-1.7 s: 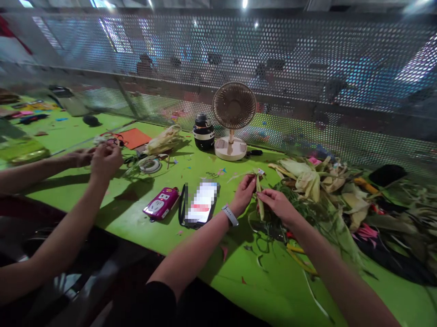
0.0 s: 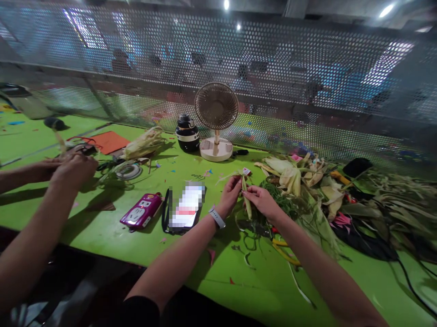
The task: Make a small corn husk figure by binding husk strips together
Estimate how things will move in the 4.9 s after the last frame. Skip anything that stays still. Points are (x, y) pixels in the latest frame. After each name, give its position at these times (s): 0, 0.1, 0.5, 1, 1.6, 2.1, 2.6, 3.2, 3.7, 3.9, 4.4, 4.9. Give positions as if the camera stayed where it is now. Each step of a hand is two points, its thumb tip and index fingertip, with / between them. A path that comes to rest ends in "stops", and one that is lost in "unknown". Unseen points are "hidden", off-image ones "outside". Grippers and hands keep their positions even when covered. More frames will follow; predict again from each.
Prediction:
pale folded corn husk bundle with thin binding strip: (247, 197) (248, 197) (248, 198) (250, 197) (252, 196) (253, 194) (253, 194) (252, 192) (248, 188) (251, 183) (260, 184) (271, 185)
left hand: (244, 180)/(245, 178) (245, 181)/(245, 179) (245, 180)/(245, 180) (246, 182)/(245, 178) (242, 179)/(243, 180) (244, 180)/(243, 181) (246, 181)/(245, 183) (248, 181)/(246, 183) (243, 178)/(245, 181) (250, 183)/(249, 183) (249, 186)/(243, 191) (272, 175)/(270, 174)
right hand: (240, 193)/(244, 196) (241, 191)/(245, 195) (243, 188)/(247, 195) (244, 188)/(248, 194) (245, 187)/(248, 193) (246, 185)/(249, 193) (246, 186)/(250, 193) (246, 187)/(249, 194) (249, 186)/(250, 196) (250, 177)/(249, 174) (226, 183)/(230, 177) (272, 166)/(263, 169)

